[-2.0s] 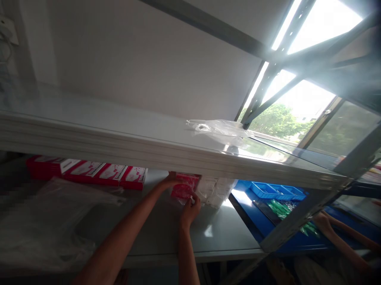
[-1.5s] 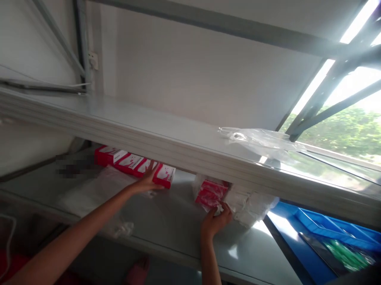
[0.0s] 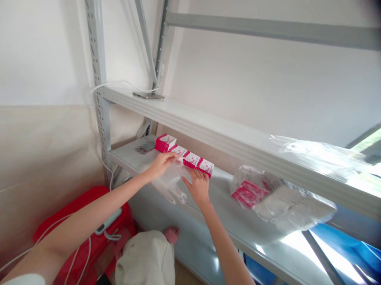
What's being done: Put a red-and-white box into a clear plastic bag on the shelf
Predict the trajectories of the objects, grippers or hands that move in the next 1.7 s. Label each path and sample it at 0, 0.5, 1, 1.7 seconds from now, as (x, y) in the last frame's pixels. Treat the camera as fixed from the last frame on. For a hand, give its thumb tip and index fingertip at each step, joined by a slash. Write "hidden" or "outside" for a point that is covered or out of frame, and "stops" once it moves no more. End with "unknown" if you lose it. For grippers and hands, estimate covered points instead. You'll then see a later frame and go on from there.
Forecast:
clear plastic bag: (173, 178) (212, 195) (225, 207) (233, 219)
left hand: (177, 159)/(180, 164) (201, 204)/(208, 198) (203, 196)/(216, 194) (217, 209)/(223, 204)
right hand: (185, 176)/(186, 169) (227, 195)/(226, 194) (235, 206)/(239, 206) (246, 213)/(251, 216)

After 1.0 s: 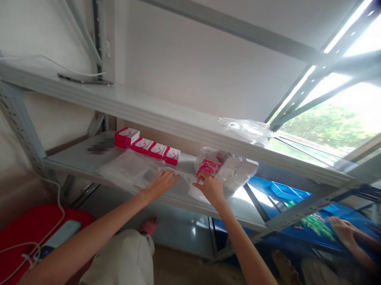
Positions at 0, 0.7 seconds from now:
clear plastic bag: (188, 185) (195, 193)
left hand: (168, 181)/(179, 176) (181, 189)/(186, 183)
right hand: (195, 182)/(198, 181) (204, 185)/(207, 187)

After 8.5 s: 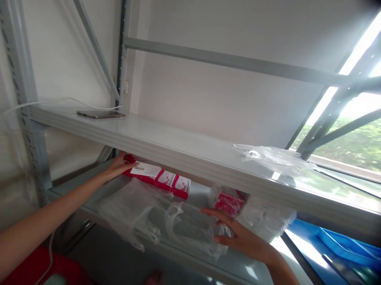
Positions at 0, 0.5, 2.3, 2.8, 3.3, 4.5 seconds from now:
red-and-white box: (143, 169) (198, 230) (196, 201) (198, 195) (193, 222) (199, 236)
clear plastic bag: (195, 228) (204, 247) (195, 213) (195, 205) (196, 234) (196, 235)
left hand: (142, 164)/(138, 156) (186, 224)/(192, 197) (183, 206)/(191, 187) (192, 213)/(197, 213) (195, 266)/(198, 264) (175, 205)/(176, 205)
right hand: (214, 237)/(202, 207) (215, 259)/(196, 205) (206, 206)/(197, 187) (206, 202)/(195, 183) (207, 241)/(193, 212) (224, 220)/(223, 223)

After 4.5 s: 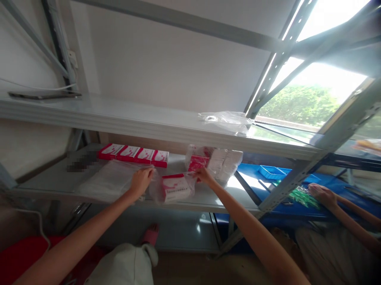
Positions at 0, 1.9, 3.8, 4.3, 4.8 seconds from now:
left hand: (152, 171)/(154, 171) (171, 192)/(166, 180) (172, 196)/(170, 189) (171, 189)/(162, 185) (158, 190)/(151, 183)

